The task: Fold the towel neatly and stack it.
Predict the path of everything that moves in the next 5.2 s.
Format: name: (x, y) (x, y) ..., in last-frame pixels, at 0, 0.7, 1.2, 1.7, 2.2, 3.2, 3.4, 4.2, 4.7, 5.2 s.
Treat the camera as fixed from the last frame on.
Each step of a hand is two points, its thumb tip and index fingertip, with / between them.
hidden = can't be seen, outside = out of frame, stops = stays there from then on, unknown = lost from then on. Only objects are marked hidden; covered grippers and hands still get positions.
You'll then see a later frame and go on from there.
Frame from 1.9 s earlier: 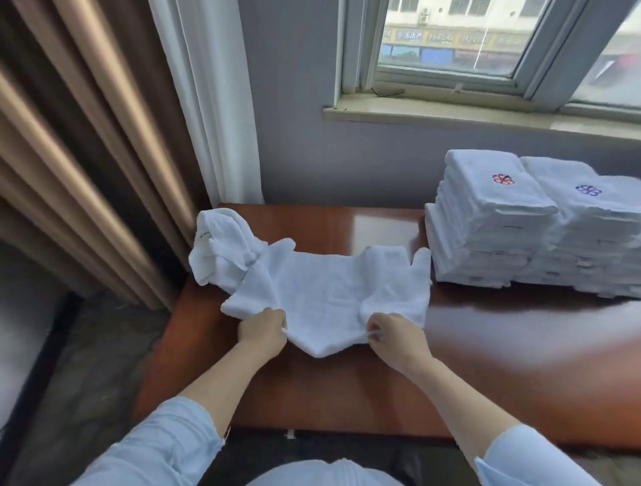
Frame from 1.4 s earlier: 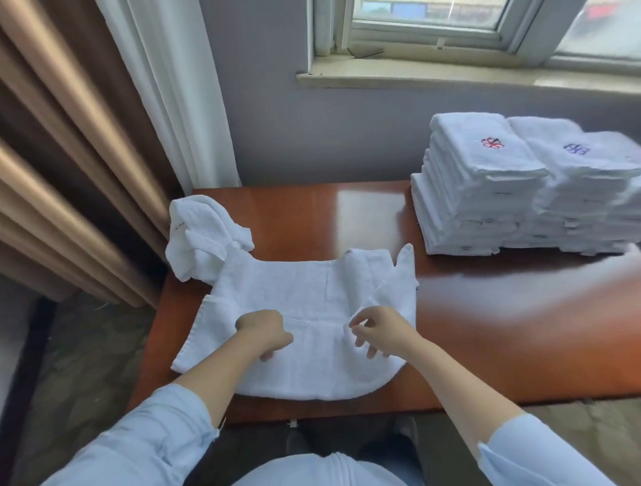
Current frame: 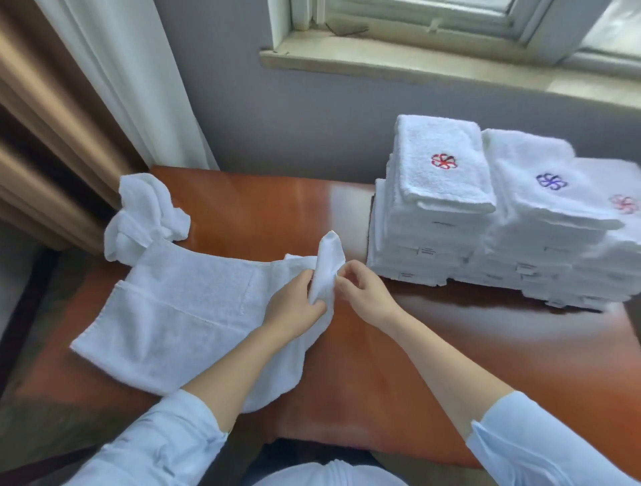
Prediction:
white towel with red flower logo: (215, 321) (241, 318) (252, 324) (266, 330) (284, 345) (317, 347) (326, 346) stops
left hand: (318, 301)/(317, 296) (385, 368)/(396, 350) (374, 392)/(386, 379) (373, 370)/(381, 351) (379, 365)/(381, 367) (434, 385)/(433, 353) (452, 381)/(444, 348) (329, 343)/(322, 342) (254, 321)/(257, 307) (203, 322)/(184, 282)
right hand: (338, 281)/(340, 285) (475, 396)/(480, 410) (454, 439)/(463, 427) (434, 389)/(417, 356) (438, 383)/(448, 386) (481, 394)/(468, 356) (490, 386)/(482, 353) (389, 370)/(395, 347) (301, 351)/(300, 319) (248, 341)/(250, 310)

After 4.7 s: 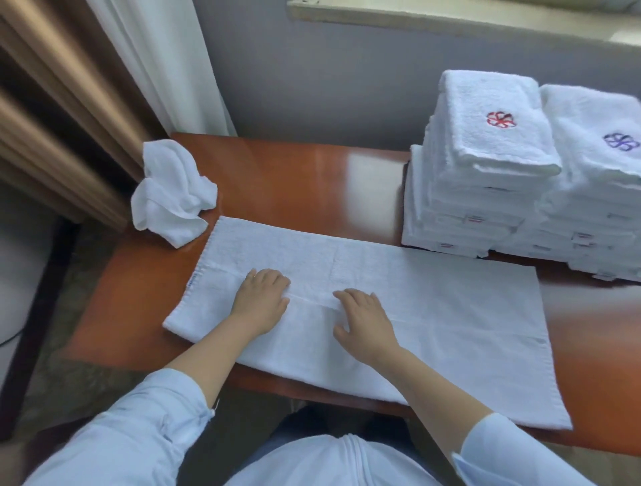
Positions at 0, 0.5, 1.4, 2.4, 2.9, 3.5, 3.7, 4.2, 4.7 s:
white towel with red flower logo: (361, 313) (359, 316) (336, 311) (340, 312) (343, 311) (331, 323) (333, 343) (339, 352) (328, 350)
left hand: (289, 292)/(290, 278) (236, 293)/(215, 253) (175, 314)/(168, 327) (230, 296)/(209, 265) (265, 255)/(273, 219) (236, 256)/(236, 259) (214, 285)/(219, 287) (199, 364)/(205, 335) (345, 355)/(355, 347)
right hand: (339, 321)/(335, 290) (283, 311)/(283, 280) (246, 316)/(247, 276) (260, 313)/(269, 274) (334, 260)/(335, 236) (357, 279)/(352, 272) (347, 311)/(339, 305) (320, 400)/(316, 368) (422, 387)/(415, 360)

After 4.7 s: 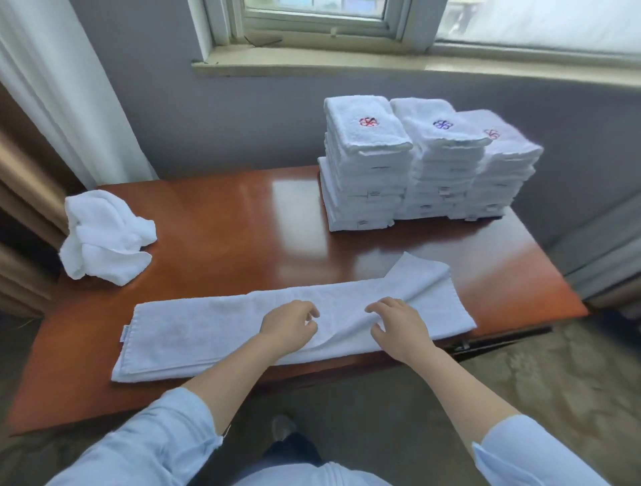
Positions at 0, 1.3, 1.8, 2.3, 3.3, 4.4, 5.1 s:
white towel with red flower logo: (295, 321) (331, 312) (322, 318) (333, 314) (369, 294) (313, 312) (318, 312)
left hand: (310, 318)/(317, 312) (394, 312)/(397, 307) (428, 325)/(424, 306) (431, 307)/(425, 291) (414, 243)/(416, 247) (367, 320)/(361, 280) (352, 321)/(328, 282)
right hand: (375, 322)/(366, 306) (442, 285)/(426, 290) (465, 307)/(452, 293) (453, 294)/(451, 298) (431, 247)/(418, 251) (377, 295)/(375, 271) (368, 302)/(364, 270)

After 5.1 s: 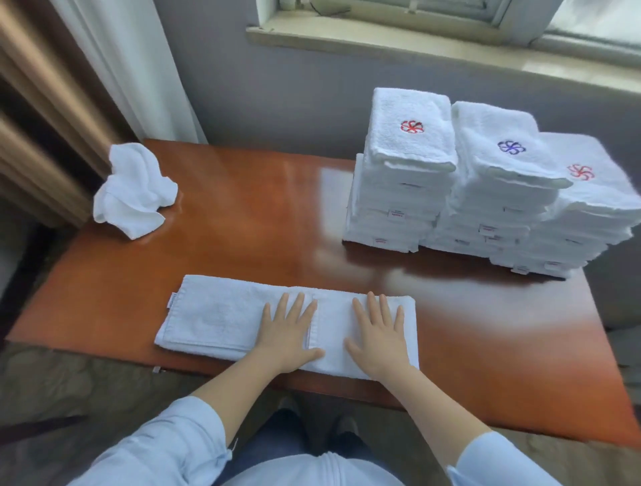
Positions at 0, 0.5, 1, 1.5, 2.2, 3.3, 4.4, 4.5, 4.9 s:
white towel with red flower logo: (290, 326) (288, 333) (267, 321) (256, 328) (289, 326) (362, 335) (329, 311) (328, 313) (325, 336)
left hand: (323, 347)/(313, 296) (231, 326)/(228, 302) (175, 293)/(190, 301) (160, 302)/(187, 312) (320, 280)/(308, 283) (398, 295)/(398, 285) (327, 331)/(296, 289) (320, 336)/(295, 293) (287, 329)/(300, 317)
right hand: (348, 332)/(357, 295) (270, 332)/(267, 302) (176, 347)/(180, 322) (172, 357)/(176, 346) (324, 337)/(330, 337) (410, 346)/(419, 338) (344, 346)/(360, 323) (343, 340)/(364, 307) (346, 356)/(368, 325)

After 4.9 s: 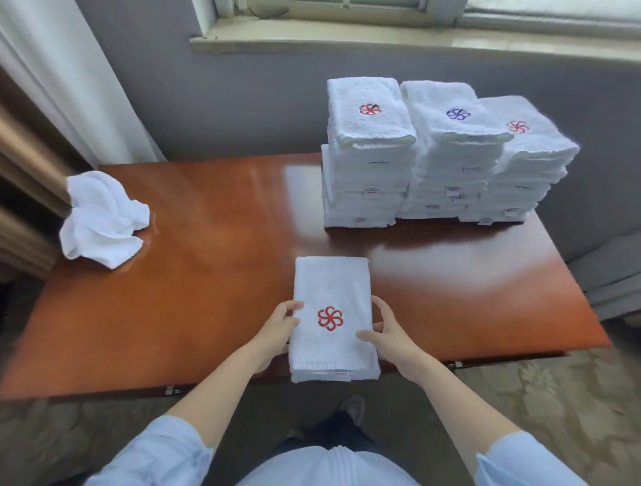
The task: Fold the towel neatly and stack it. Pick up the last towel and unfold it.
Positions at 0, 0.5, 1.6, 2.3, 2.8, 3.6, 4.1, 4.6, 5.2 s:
white towel with red flower logo: (332, 316) (336, 358) (426, 188) (578, 76) (526, 109) stops
left hand: (294, 320)/(303, 305) (305, 373)/(308, 334) (374, 213)/(395, 142) (546, 102)/(546, 49) (509, 125)/(493, 91) (472, 122)/(461, 93) (253, 231)/(231, 197) (22, 325)/(3, 291) (22, 232)/(15, 211)
right hand: (353, 331)/(367, 299) (365, 387)/(367, 337) (472, 231)/(471, 157) (629, 97)/(613, 48) (572, 118)/(546, 92) (520, 106)/(501, 79) (301, 198)/(265, 172) (115, 268)/(76, 242) (70, 217)/(47, 195)

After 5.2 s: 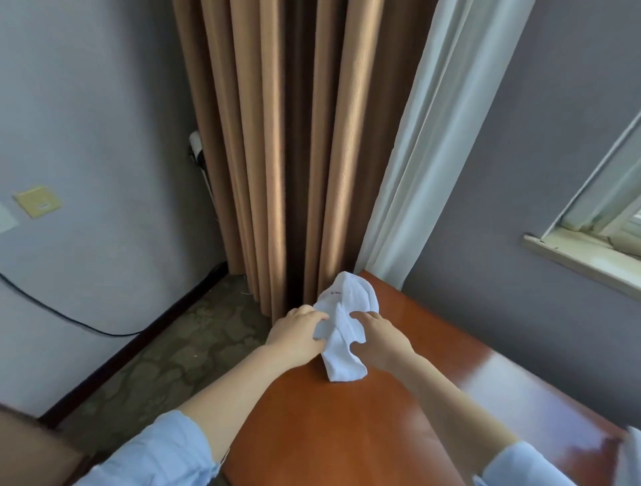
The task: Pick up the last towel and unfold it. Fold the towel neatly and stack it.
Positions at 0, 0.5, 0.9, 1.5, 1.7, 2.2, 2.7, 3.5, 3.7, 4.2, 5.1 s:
white hand towel: (344, 321) (348, 325) (345, 331) (433, 393) (453, 415) (476, 433) (473, 420) (387, 431) (381, 434) (357, 441) (400, 460)
left hand: (324, 335)/(328, 310) (311, 329)/(326, 317) (321, 323)/(341, 309) (423, 363)/(418, 363) (446, 376)/(448, 382) (453, 408)/(453, 388) (452, 358)/(444, 361) (373, 463)/(393, 462) outside outside outside
right hand: (357, 341)/(351, 308) (324, 353)/(343, 334) (361, 337)/(358, 345) (478, 363)/(486, 378) (518, 406)/(529, 419) (517, 401)/(533, 415) (534, 389)/(549, 415) outside outside outside outside

